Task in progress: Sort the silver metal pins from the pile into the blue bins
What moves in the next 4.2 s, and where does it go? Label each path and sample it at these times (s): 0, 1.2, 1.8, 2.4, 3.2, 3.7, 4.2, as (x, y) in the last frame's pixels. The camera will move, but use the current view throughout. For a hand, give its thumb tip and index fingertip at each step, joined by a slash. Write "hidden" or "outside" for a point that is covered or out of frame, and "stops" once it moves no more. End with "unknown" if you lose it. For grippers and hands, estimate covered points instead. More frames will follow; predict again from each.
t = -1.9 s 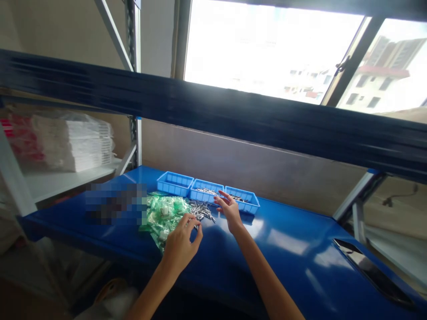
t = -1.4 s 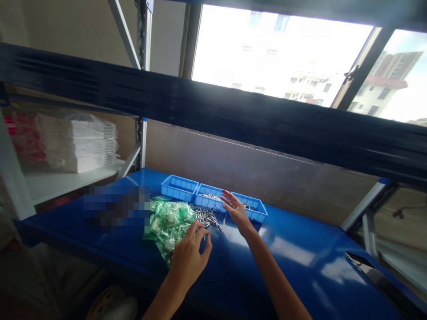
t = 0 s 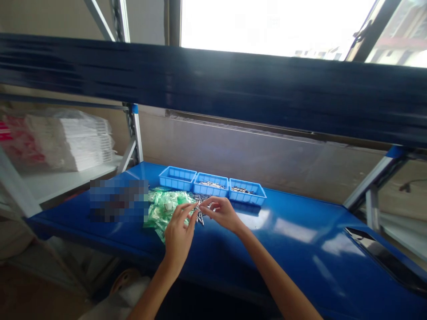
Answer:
silver metal pin: (199, 205) (195, 207) (205, 200) (218, 186) hidden hidden hidden
left hand: (197, 212)/(199, 205) (195, 210)/(194, 207) (199, 212)/(197, 210) (207, 226)/(212, 226) (205, 223)/(209, 224) (202, 220)/(206, 218) (208, 227)/(216, 223)
right hand: (202, 208)/(200, 209) (194, 215)/(193, 214) (205, 199)/(204, 205) (220, 187)/(219, 183) (207, 210)/(209, 204) (210, 201)/(211, 201) (209, 201)/(210, 196)

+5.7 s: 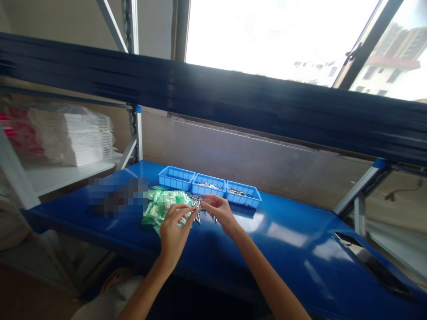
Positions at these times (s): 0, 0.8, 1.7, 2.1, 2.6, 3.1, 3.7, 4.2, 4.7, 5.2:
silver metal pin: (199, 208) (198, 206) (199, 211) (196, 207) (212, 192) (219, 190) hidden hidden hidden hidden
left hand: (196, 213)/(196, 209) (196, 212)/(195, 209) (197, 214)/(199, 210) (193, 212)/(193, 210) (203, 218)/(204, 216) (207, 227)/(206, 231) (206, 225)/(207, 231) (203, 222)/(205, 226) (200, 217)/(200, 208) (203, 220)/(204, 214)
right hand: (201, 203)/(200, 198) (201, 202)/(198, 197) (193, 220)/(189, 216) (197, 211)/(193, 212) (213, 192)/(208, 192) (220, 192)/(217, 188) (214, 196)/(212, 192) (209, 209)/(209, 206) (209, 200)/(210, 203) (210, 197)/(209, 200)

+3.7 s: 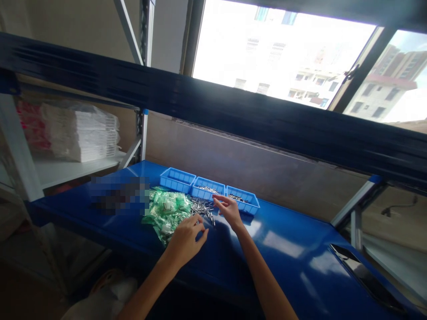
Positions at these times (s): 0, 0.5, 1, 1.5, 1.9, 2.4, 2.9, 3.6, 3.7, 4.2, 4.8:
silver metal pin: hidden hidden hidden hidden hidden (201, 223) (196, 211) (193, 212) (200, 206) (214, 195) hidden
left hand: (205, 229)/(205, 234) (202, 225)/(203, 230) (200, 220)/(200, 211) (202, 223)/(203, 217) (209, 239)/(211, 241) (203, 221)/(196, 227) (198, 216)/(194, 209) (189, 212)/(188, 209) (191, 212)/(189, 210) (204, 225)/(207, 221) (207, 236)/(207, 238)
right hand: (214, 200)/(212, 196) (208, 212)/(208, 210) (209, 204)/(209, 207) (210, 200)/(208, 204) (212, 199)/(210, 201) (209, 198)/(204, 203) (209, 200)/(202, 205) (196, 215)/(194, 218) (201, 207)/(198, 211) (217, 195)/(213, 196) (208, 206)/(209, 202)

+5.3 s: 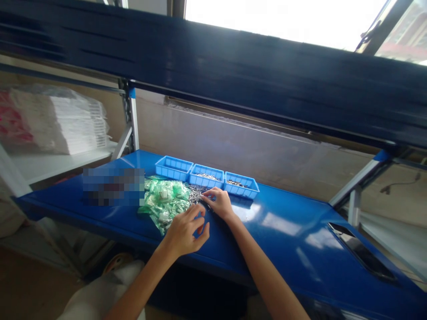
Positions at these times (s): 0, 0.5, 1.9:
left hand: (206, 225)/(200, 233) (196, 209)/(197, 208) (195, 204)/(193, 204)
right hand: (202, 197)/(202, 197) (205, 189)/(204, 190) (195, 198)/(194, 201)

